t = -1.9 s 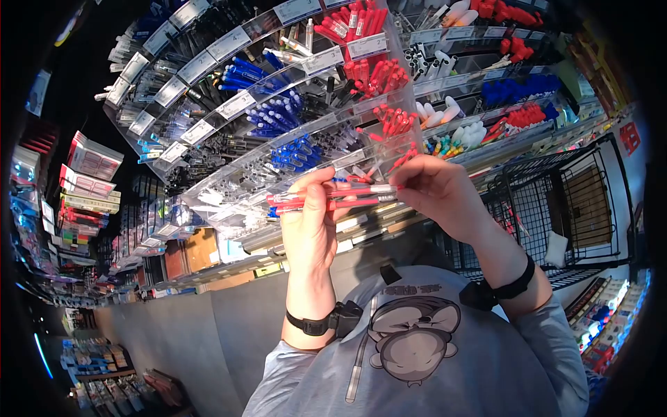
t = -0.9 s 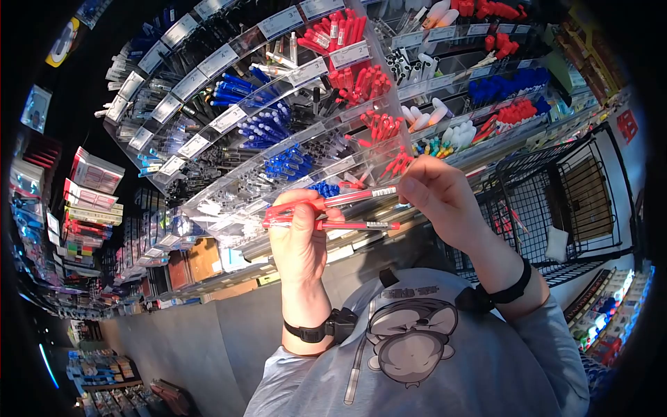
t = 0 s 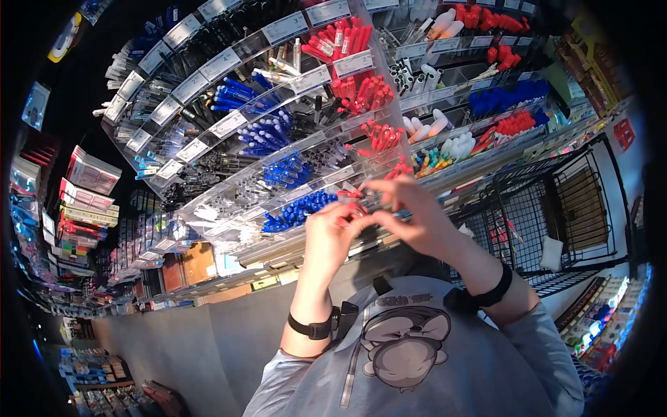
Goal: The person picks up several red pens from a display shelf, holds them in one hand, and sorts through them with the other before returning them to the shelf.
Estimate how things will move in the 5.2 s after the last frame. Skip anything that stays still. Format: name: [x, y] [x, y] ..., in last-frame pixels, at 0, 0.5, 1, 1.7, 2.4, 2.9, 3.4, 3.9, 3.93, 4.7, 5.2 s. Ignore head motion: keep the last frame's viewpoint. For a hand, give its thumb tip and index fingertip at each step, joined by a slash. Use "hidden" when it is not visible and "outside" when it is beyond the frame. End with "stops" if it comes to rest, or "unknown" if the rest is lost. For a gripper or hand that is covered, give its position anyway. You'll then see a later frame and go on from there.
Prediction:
red pen: [356, 196] [396, 169] hidden hidden hidden hidden hidden hidden hidden hidden hidden
red pen: [352, 213] [353, 195] [335, 207] [326, 216] [326, 199] [390, 177] hidden hidden hidden hidden hidden
bunch of red pens: hidden hidden hidden hidden hidden hidden hidden [380, 133] [380, 133] [371, 135] [365, 143]
left hand: [367, 218]/[361, 213] [362, 205]/[354, 196] [304, 186]/[321, 193] [300, 216]/[301, 209] [324, 201]/[320, 193] [380, 194]/[374, 179] [394, 199]/[383, 175] [397, 199]/[389, 180] [396, 200]/[388, 183] [370, 162]/[354, 134] [376, 150]/[363, 135]
right hand: [379, 215]/[377, 192] [406, 166]/[407, 159] [386, 192]/[384, 183] [382, 213]/[381, 199] [374, 224]/[368, 197] [408, 166]/[409, 161] [404, 178]/[405, 166] [381, 163]/[381, 151] [376, 161]/[375, 149] [384, 143]/[390, 125] [377, 145]/[372, 133]

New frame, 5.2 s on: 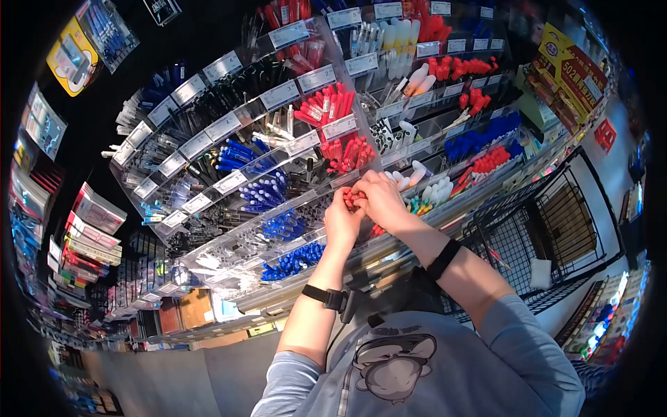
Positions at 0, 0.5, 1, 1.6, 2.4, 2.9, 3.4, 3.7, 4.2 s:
bunch of red pens: [352, 198] [351, 196] [324, 204] [329, 253] [335, 258] [338, 264] [351, 264] [361, 265] [391, 260]
left hand: [362, 204]/[350, 191] [355, 198]/[349, 192] [327, 196]/[322, 195] [291, 259]/[290, 242] [301, 257]/[304, 246] [299, 260]/[305, 247] [305, 258]/[314, 248] [310, 255]/[320, 247] [354, 254]/[353, 244]
right hand: [362, 200]/[358, 189] [364, 202]/[362, 192] [386, 205]/[383, 197] [373, 258]/[366, 235] [380, 254]/[375, 234] [387, 242]/[380, 228] [398, 238]/[392, 239] [404, 236]/[399, 241] [421, 260]/[427, 226]

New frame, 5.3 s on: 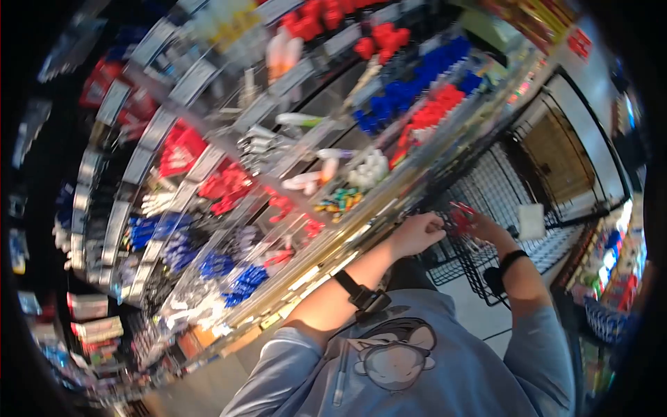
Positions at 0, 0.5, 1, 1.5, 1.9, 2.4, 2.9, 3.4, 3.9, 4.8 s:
bunch of red pens: [461, 218] hidden hidden hidden [436, 258] stops
bunch of red pens: [278, 204] [278, 204] [275, 204] [286, 205] [252, 231] [243, 294] [237, 309] [236, 314] [242, 305] [244, 300]
left hand: [441, 234]/[439, 224] [306, 250]/[302, 245] [292, 220]/[261, 198] [290, 208]/[274, 204] [250, 233]/[241, 230] [202, 301]/[203, 290] [199, 318]/[198, 306] [200, 321]/[200, 306] [204, 309]/[210, 295] [208, 307]/[214, 295]
right hand: [465, 231]/[458, 221] [364, 210]/[354, 201] [285, 229]/[267, 210] [326, 238]/[312, 223] [326, 249]/[315, 237] [258, 304]/[256, 286] [248, 311]/[239, 301] [250, 320]/[236, 300] [252, 318]/[242, 294] [266, 313]/[272, 313]

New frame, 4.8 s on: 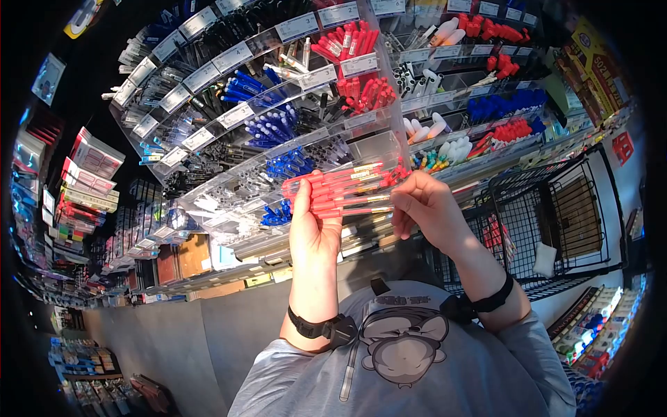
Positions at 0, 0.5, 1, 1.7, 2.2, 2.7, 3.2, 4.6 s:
bunch of red pens: [344, 192] [347, 194] [349, 200] [356, 207] [335, 225] [318, 214] [311, 219] [351, 228]
left hand: [299, 182]/[310, 174] [304, 183]/[313, 175] [312, 185]/[320, 177] [319, 188]/[325, 182] [324, 203]/[318, 207] [347, 220]/[340, 200] [318, 214]/[330, 212] [365, 236]/[372, 223]
right hand: [395, 195]/[398, 199] [399, 197]/[402, 201] [396, 189]/[393, 176] [395, 191]/[391, 185] [351, 252]/[355, 231] [343, 250]/[340, 244] [351, 248]/[354, 233] [362, 182]/[353, 181]

